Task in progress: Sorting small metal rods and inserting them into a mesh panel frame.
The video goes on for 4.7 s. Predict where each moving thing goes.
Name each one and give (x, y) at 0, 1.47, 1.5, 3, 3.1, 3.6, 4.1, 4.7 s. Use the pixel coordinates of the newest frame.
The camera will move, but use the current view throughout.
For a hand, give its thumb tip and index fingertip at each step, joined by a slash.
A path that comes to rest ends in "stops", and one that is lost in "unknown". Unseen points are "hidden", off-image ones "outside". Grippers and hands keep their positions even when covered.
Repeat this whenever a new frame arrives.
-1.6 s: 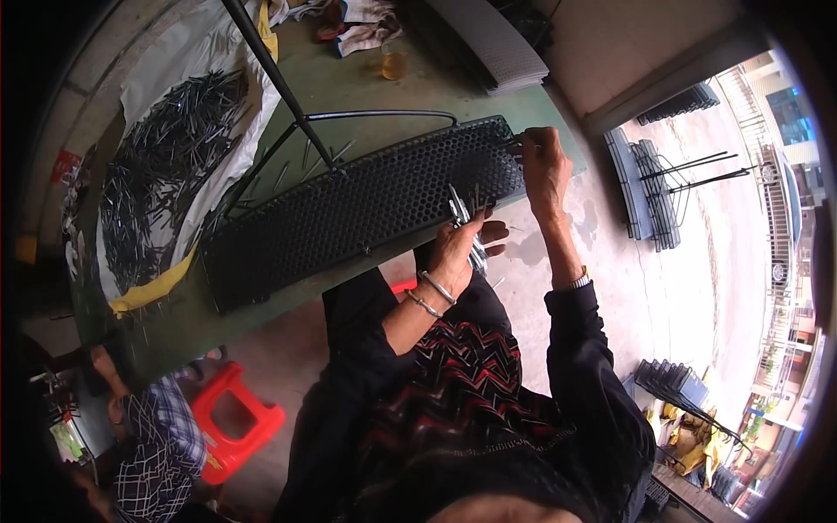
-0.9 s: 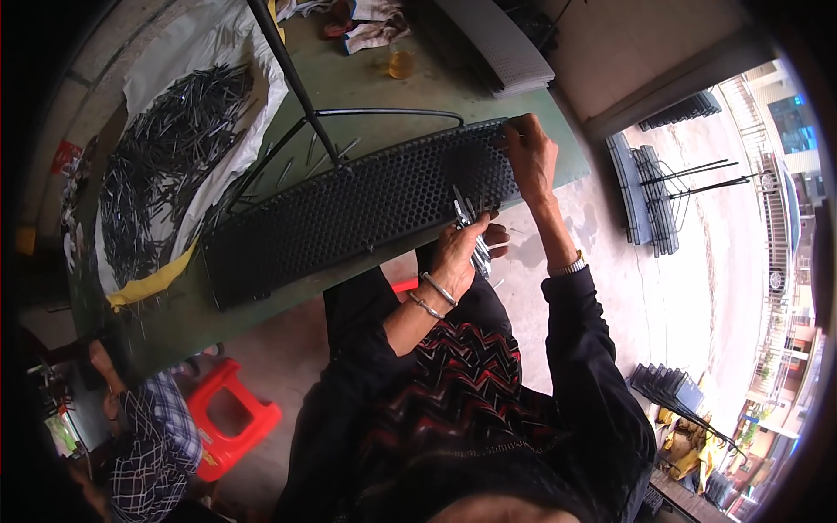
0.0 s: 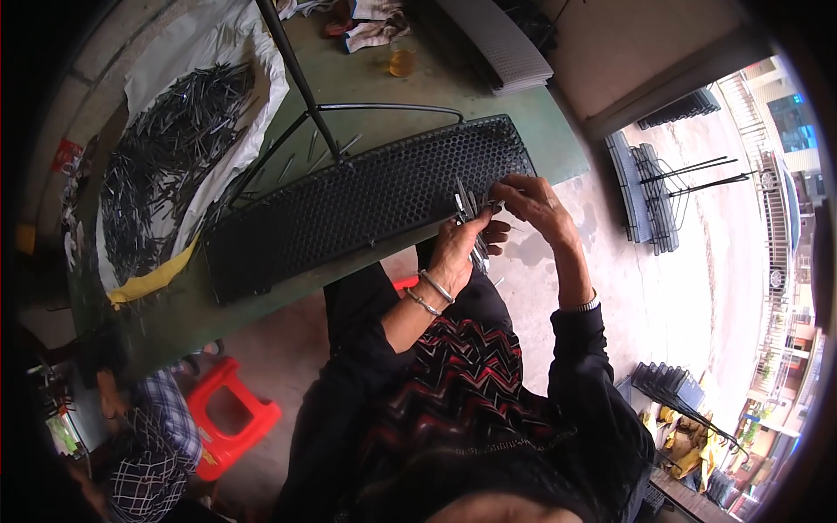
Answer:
small metal rod: (494, 204) (516, 139) (516, 140) hidden hidden hidden hidden hidden
small metal rod: hidden hidden hidden hidden hidden hidden (514, 193) (519, 144)
left hand: (489, 207)/(499, 211) (489, 208)/(500, 208) (488, 208)/(500, 209) (485, 203)/(500, 213) (486, 202)/(501, 212) (496, 209)/(508, 218) (490, 204)/(504, 216) (498, 206)/(513, 220)
right hand: (498, 189)/(496, 196) (528, 130)/(528, 130) (526, 129)/(526, 129) (512, 139)/(511, 133) (511, 139)/(510, 129) (503, 197)/(502, 200) (529, 170)/(525, 171) (534, 136)/(532, 138)

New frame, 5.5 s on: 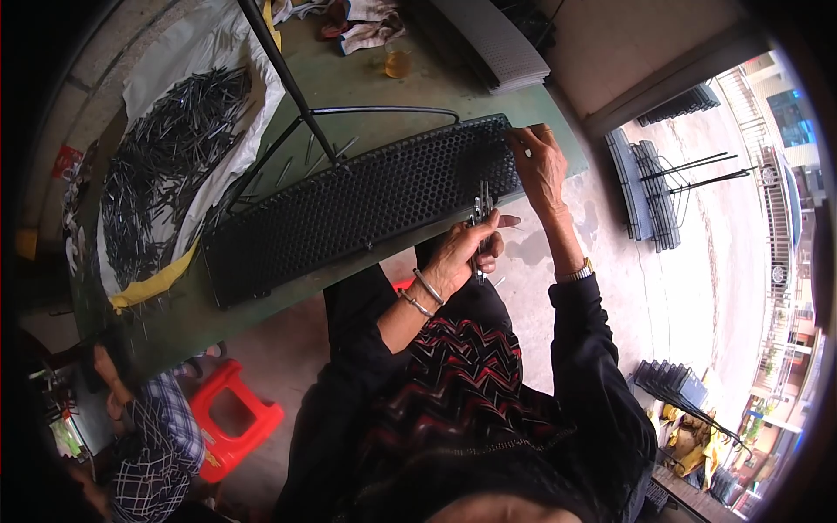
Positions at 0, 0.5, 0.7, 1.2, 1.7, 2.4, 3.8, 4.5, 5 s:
small metal rod: hidden hidden hidden (498, 203) (526, 154) hidden hidden hidden hidden
left hand: (499, 211)/(516, 225) (500, 212)/(517, 226) (503, 215)/(520, 229) (507, 224)/(518, 233) (508, 220)/(518, 231) (511, 222)/(522, 235) (511, 219)/(521, 226) (486, 207)/(495, 212) (502, 217)/(510, 217)
right hand: (513, 138)/(513, 132) (516, 145)/(518, 138) (511, 151)/(517, 142) (506, 191)/(502, 195) (547, 140)/(542, 140) (519, 154)/(523, 143) (532, 162)/(535, 159) (538, 155)/(540, 153) (520, 182)/(518, 177)

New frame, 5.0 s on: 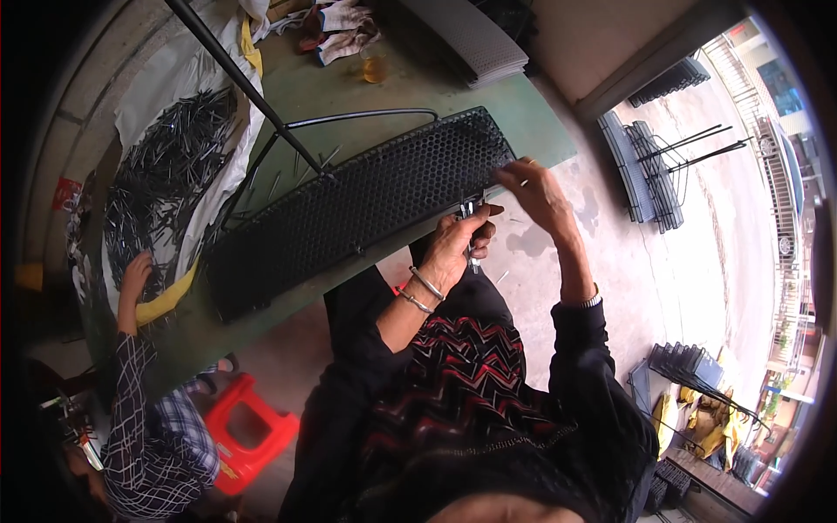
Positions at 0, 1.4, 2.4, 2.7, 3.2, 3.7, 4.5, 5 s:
bunch of small metal rods: (469, 228) (450, 216) (450, 220) (451, 220) (447, 223) (444, 222) (448, 220) (455, 226)
left hand: (490, 210)/(498, 210) (466, 196)/(475, 203) (462, 195)/(474, 196) (461, 195)/(473, 193) (460, 197)/(469, 196) (459, 198)/(468, 199) (467, 199)/(476, 206) (466, 199)/(481, 203)
right hand: (505, 173)/(503, 169) (468, 181)/(472, 183) (481, 116)/(485, 114) (470, 121)/(472, 120) (462, 121)/(463, 116) (461, 177)/(465, 179) (498, 135)/(494, 141) (490, 120)/(493, 121)

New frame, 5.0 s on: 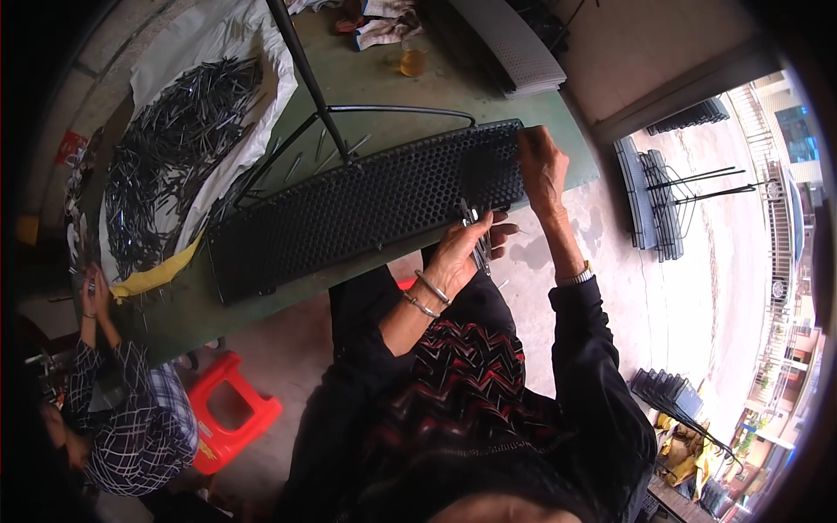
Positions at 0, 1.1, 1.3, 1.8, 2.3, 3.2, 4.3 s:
left hand: (491, 209)/(504, 215) (495, 210)/(499, 217) (508, 214)/(509, 225) (493, 211)/(500, 224) (493, 214)/(507, 217) (489, 212)/(504, 213) (508, 221)/(513, 225)
right hand: (524, 134)/(526, 135) (500, 199)/(497, 202) (506, 206)/(506, 209) (540, 161)/(538, 163) (533, 141)/(533, 140) (522, 144)/(524, 141) (517, 205)/(512, 207)

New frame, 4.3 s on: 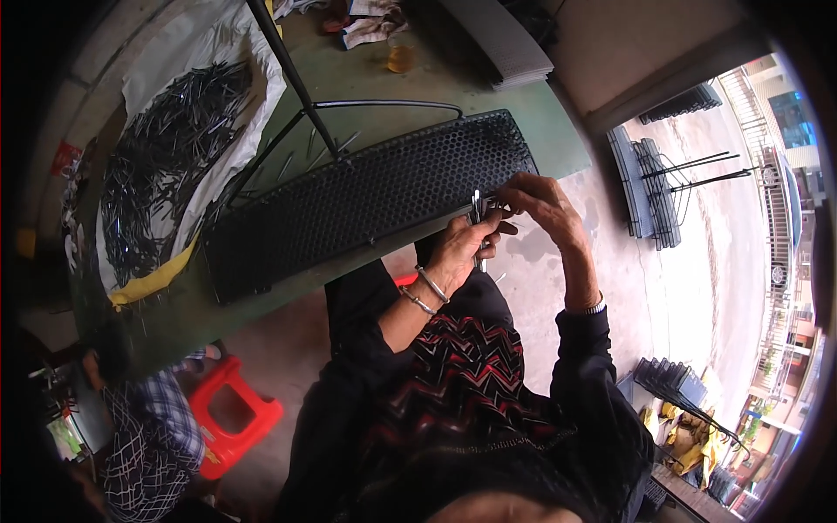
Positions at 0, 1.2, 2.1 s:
small metal rod: (496, 204) (527, 167) (526, 145)
left hand: (500, 210)/(506, 214) (479, 196)/(493, 212) (485, 202)/(494, 214)
right hand: (508, 193)/(504, 196) (545, 153)/(544, 156) (543, 142)/(546, 143)

